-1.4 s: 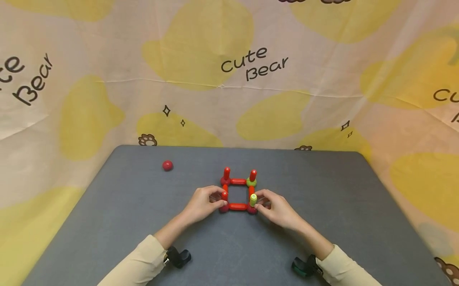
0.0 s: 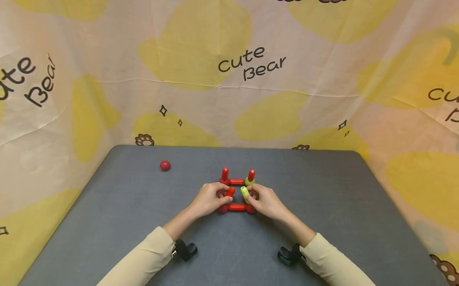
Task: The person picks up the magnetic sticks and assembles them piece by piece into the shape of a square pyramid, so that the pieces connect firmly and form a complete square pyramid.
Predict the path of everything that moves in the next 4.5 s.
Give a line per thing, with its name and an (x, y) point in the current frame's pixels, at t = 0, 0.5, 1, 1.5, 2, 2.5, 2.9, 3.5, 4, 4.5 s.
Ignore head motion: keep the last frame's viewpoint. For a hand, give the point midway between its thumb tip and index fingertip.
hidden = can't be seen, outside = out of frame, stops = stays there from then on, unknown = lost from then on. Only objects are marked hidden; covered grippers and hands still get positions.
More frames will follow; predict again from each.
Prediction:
red magnetic stick: (251, 175) (251, 175) (251, 174) (252, 174) (247, 178) (244, 180) stops
left hand: (229, 196) (220, 179) (223, 172) (225, 174) (228, 179) (229, 181) (228, 182) (228, 182) (228, 182) (221, 177)
right hand: (243, 196) (253, 182) (248, 175) (246, 176) (243, 180) (241, 182) (240, 182) (247, 177) (247, 182) (247, 183)

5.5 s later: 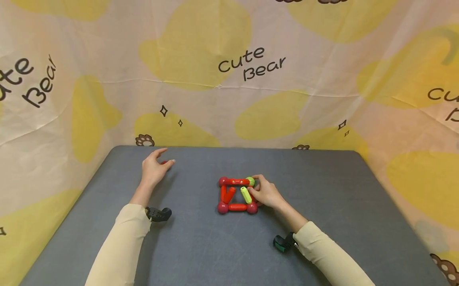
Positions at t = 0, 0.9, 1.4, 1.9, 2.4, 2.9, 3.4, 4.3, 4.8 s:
red magnetic ball: hidden (166, 166) (175, 165) (192, 168) (216, 174) (234, 180) (236, 181) stops
left hand: (167, 154) (164, 164) (174, 164) (192, 168) (215, 174) (233, 181) (235, 181) stops

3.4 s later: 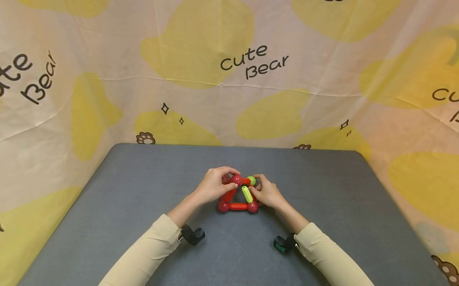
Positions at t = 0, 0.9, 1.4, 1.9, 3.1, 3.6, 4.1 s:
left hand: (236, 181) (238, 183) (238, 182) (238, 183) (238, 183) (227, 186) (222, 199)
right hand: (248, 184) (248, 183) (248, 183) (248, 184) (243, 193) (250, 193) (250, 199)

